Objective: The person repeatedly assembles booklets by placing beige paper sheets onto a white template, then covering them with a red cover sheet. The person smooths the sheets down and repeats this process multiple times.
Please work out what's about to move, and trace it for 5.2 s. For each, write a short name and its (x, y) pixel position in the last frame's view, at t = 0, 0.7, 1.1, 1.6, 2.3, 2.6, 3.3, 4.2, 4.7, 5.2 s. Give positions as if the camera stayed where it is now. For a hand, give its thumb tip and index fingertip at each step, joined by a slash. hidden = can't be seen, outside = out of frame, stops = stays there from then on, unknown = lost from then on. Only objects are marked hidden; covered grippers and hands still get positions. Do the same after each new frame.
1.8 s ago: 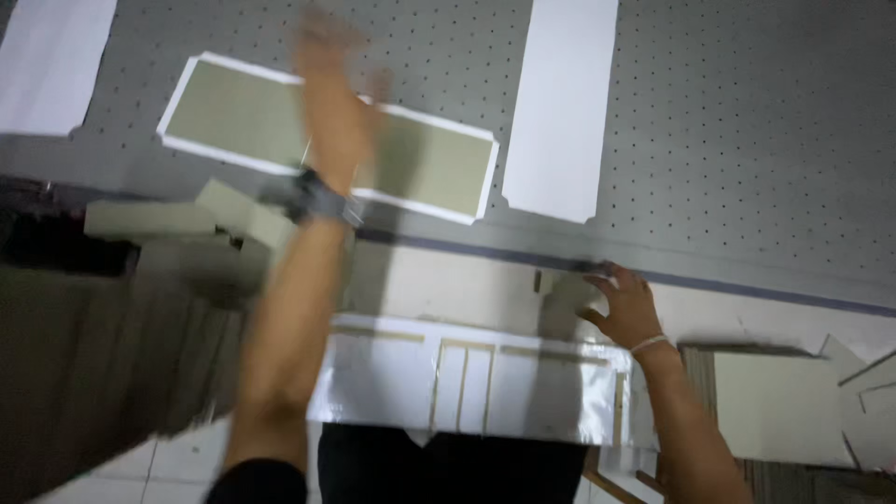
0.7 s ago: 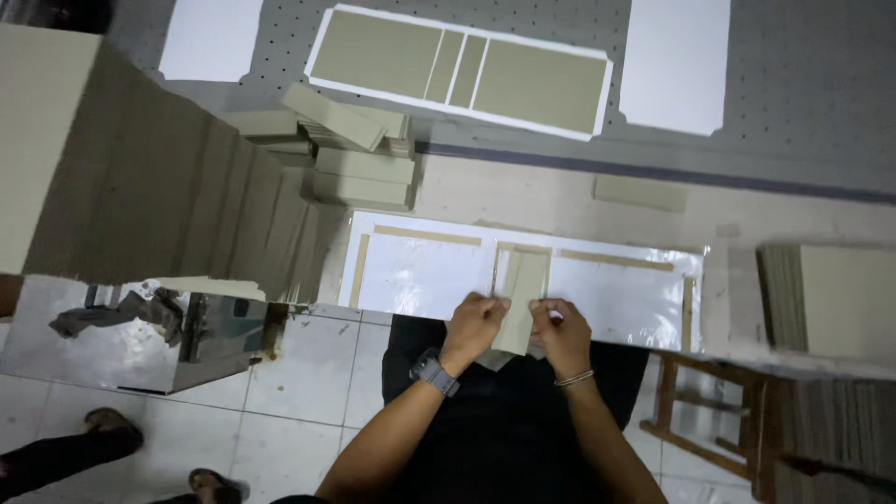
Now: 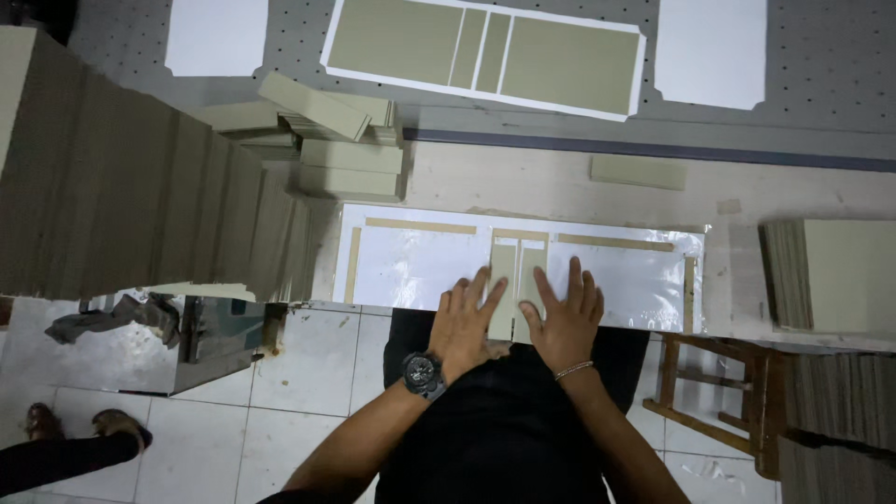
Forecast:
beige cardboard panel: (851, 276) (851, 276) (851, 276) (888, 266) (875, 270) (891, 275) (830, 306) (619, 295) (617, 292) (615, 286)
beige cardboard panel: hidden hidden hidden hidden hidden hidden hidden (401, 276) (415, 276) (422, 276)
left hand: (507, 346)/(502, 281) (519, 351)/(524, 269) (711, 333)/(752, 279) (816, 330)/(842, 296) (798, 212)/(782, 208) (834, 210)/(802, 205) (799, 286)/(827, 230) (374, 314)/(368, 317) (395, 312)/(388, 320) (404, 310)/(394, 323)
right hand: (527, 299)/(539, 270) (540, 291)/(565, 249) (838, 349)/outside (866, 331)/(884, 294) (818, 331)/(843, 303) (827, 321)/(857, 299) (855, 369)/(848, 409) (639, 319)/(636, 321) (639, 318)/(635, 320) (548, 317)/(564, 313)

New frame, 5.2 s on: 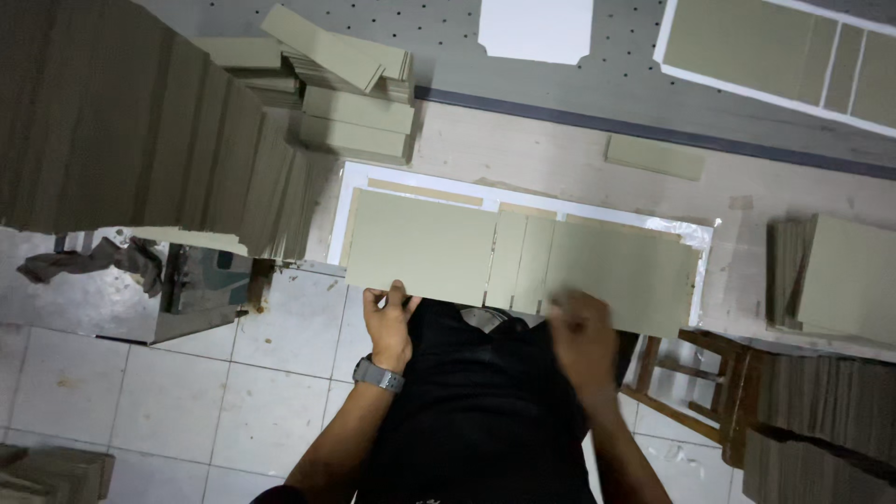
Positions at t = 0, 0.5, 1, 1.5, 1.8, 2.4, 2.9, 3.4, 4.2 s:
red cover sheet with white back: (535, 28) (535, 28) (535, 28) (535, 28) (535, 28) outside outside (784, 223) (575, 244)
left hand: (400, 282)/(389, 294) (399, 278)/(390, 290) (389, 269)/(381, 290) (518, 162)/(510, 128) (594, 111)/(599, 63) (636, 41)/(662, 14) (595, 148)/(608, 69) (596, 155)/(638, 140) (361, 167)/(351, 143)
right hand: (549, 301)/(565, 298) (468, 271)/(481, 229) (476, 259)/(486, 222) (720, 86)/(706, 86) (810, 6)/(766, 17) (660, 71)/(706, 13) (669, 150)/(682, 105) (828, 425)/outside (854, 275)/(839, 272)

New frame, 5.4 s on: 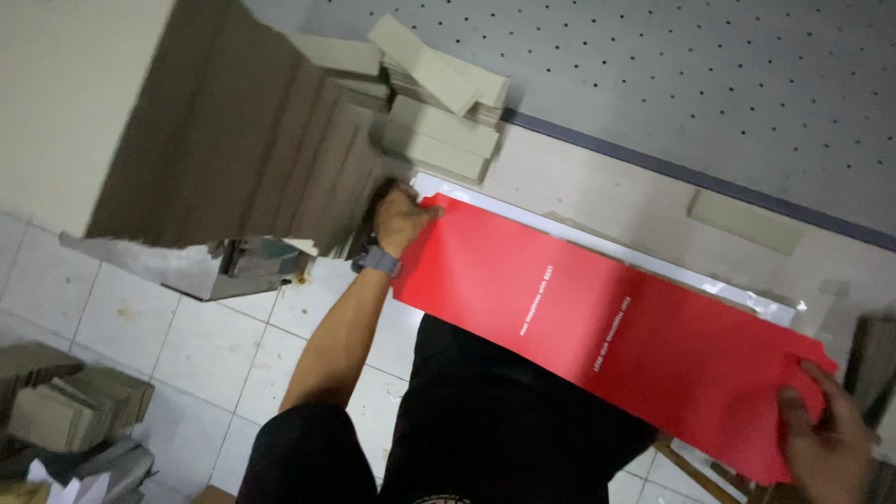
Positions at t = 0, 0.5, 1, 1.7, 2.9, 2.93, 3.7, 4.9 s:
red cover sheet with white back: (585, 319) (568, 307) (568, 305) (584, 310) (578, 303) (578, 303) (579, 307) outside
left hand: (440, 212)/(417, 202) (433, 213)/(413, 208) (440, 208)/(408, 196) (448, 208)/(418, 191) (504, 253)/(500, 211) (504, 254)/(499, 211) (408, 293)/(459, 271) (670, 122)/(685, 94)
right hand: (790, 391)/(806, 367) (751, 361)/(768, 337) (744, 353)/(763, 329) (687, 303)/(731, 285) (539, 281)/(578, 249) (538, 281)/(577, 249) (698, 393)/(706, 363) (661, 264)/(655, 212)

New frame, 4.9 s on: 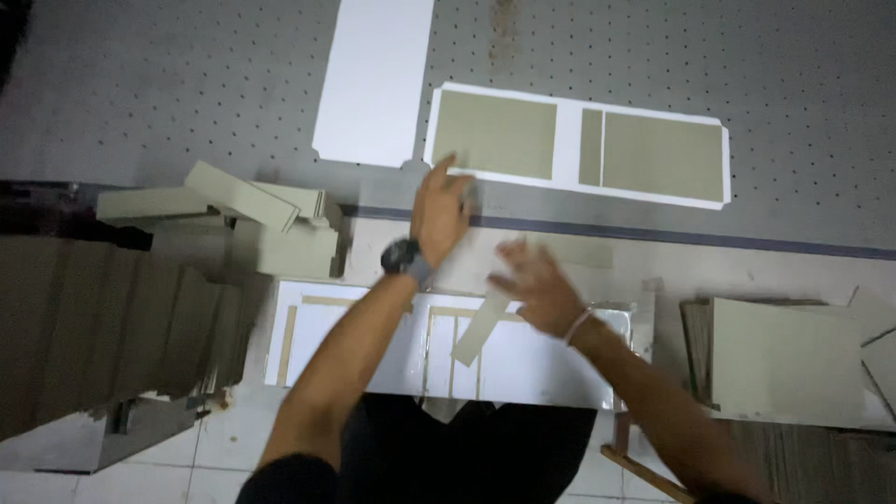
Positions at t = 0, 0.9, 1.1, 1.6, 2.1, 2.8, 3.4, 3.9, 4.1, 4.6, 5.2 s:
narrow beige cardboard strip: (482, 328) (659, 164) (659, 164) (659, 164) (659, 164) (659, 164) (659, 164) (659, 164) (659, 164) (659, 164) hidden
narrow beige cardboard strip: (571, 252) (556, 242) (556, 240) (467, 348) (434, 375) (437, 367) (437, 353) stops
narrow beige cardboard strip: hidden (556, 243) (559, 242) (472, 350) (464, 375) (464, 369) (466, 353) stops
beige cardboard panel: (787, 358) (787, 358) (787, 358) (787, 358) (787, 358) (787, 358) (787, 358) (786, 348) (785, 351) (782, 346) (801, 387)
left hand: (469, 199)/(472, 176) (526, 263)/(529, 243) (485, 275)/(486, 259) (456, 350)/(461, 355) (425, 367)/(417, 380) (432, 426)/(438, 360) (591, 386)/(616, 347) (724, 402)/(740, 368) (716, 408)/(744, 363) (725, 286)/(703, 266) (721, 316)/(694, 303)
right hand: (513, 310)/(483, 273) (576, 258)/(580, 233) (575, 261)/(585, 233) (467, 357)/(485, 349) (471, 378)/(483, 389) (456, 376)/(466, 345) (735, 430)/(784, 404) (753, 412)/(765, 374) (762, 408)/(760, 375) (755, 409)/(755, 374) (801, 442)/(812, 422)

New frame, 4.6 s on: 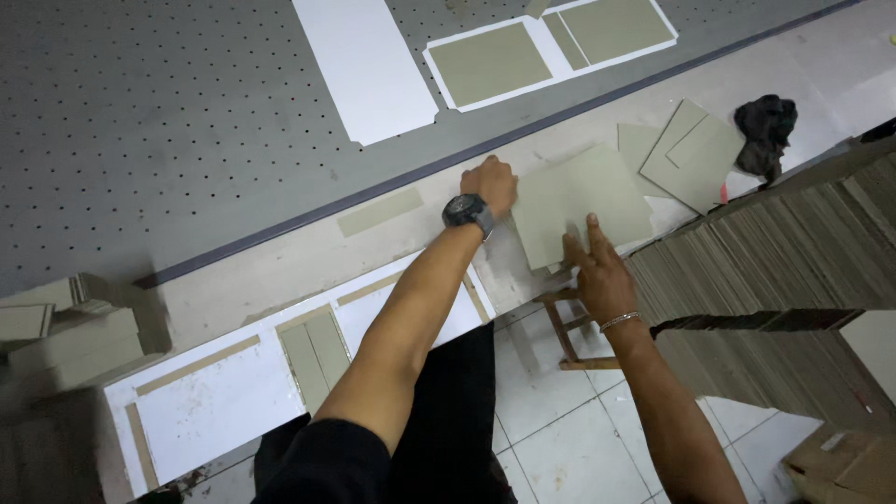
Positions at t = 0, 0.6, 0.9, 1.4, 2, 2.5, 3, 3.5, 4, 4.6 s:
beige cardboard panel: (581, 204) (588, 227) (737, 241) (618, 353) (424, 330) (410, 322) stops
beige cardboard panel: hidden hidden hidden hidden (181, 436) (234, 409) (225, 415) (227, 410) (216, 416) (217, 410)
left hand: (521, 180)/(503, 174) (519, 205)/(501, 206) (544, 286)/(542, 226) (482, 222)/(495, 210) (263, 453)/(262, 445) (294, 431)/(293, 426) (239, 440)/(272, 442) (255, 431)/(285, 444) (238, 434)/(279, 465) (277, 401)/(230, 370)
right hand: (585, 264)/(567, 237) (612, 269)/(603, 249) (738, 294)/(736, 311) (629, 416)/(624, 412) (441, 357)/(453, 363) (436, 363)/(449, 368) (302, 415)/(306, 379) (264, 412)/(262, 365) (271, 399)/(263, 354) (360, 357)/(362, 318)

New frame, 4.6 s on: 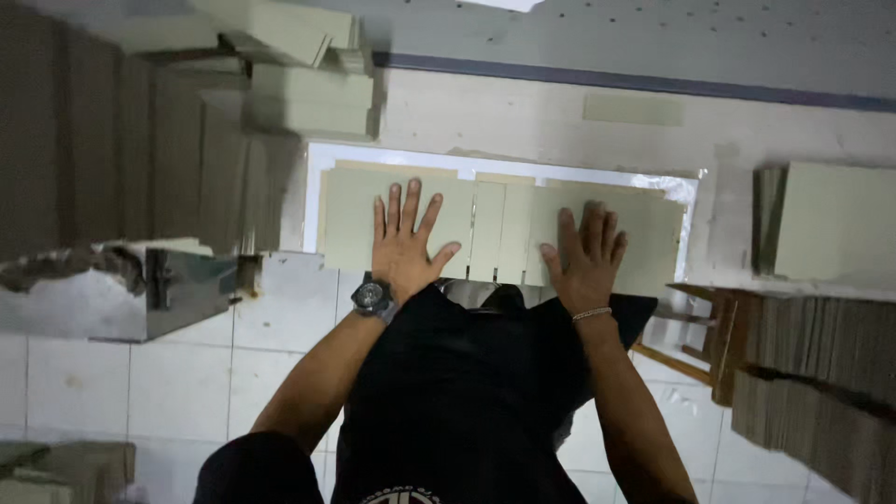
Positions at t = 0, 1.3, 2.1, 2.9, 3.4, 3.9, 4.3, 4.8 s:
red cover sheet with white back: (504, 4) (504, 4) outside (616, 32) (717, 185) (551, 230) (490, 264) (491, 252)
left hand: (461, 246)/(440, 195) (497, 6)/outside outside (557, 89)/(599, 36) (506, 88)/(525, 63) (332, 179)/(312, 160) (333, 191)/(311, 185) (337, 183)/(316, 180)
right hand: (542, 248)/(565, 213) outside outside (689, 172)/(672, 151) outside (791, 225)/(775, 219) (695, 269)/(703, 246) (692, 263)/(702, 244)

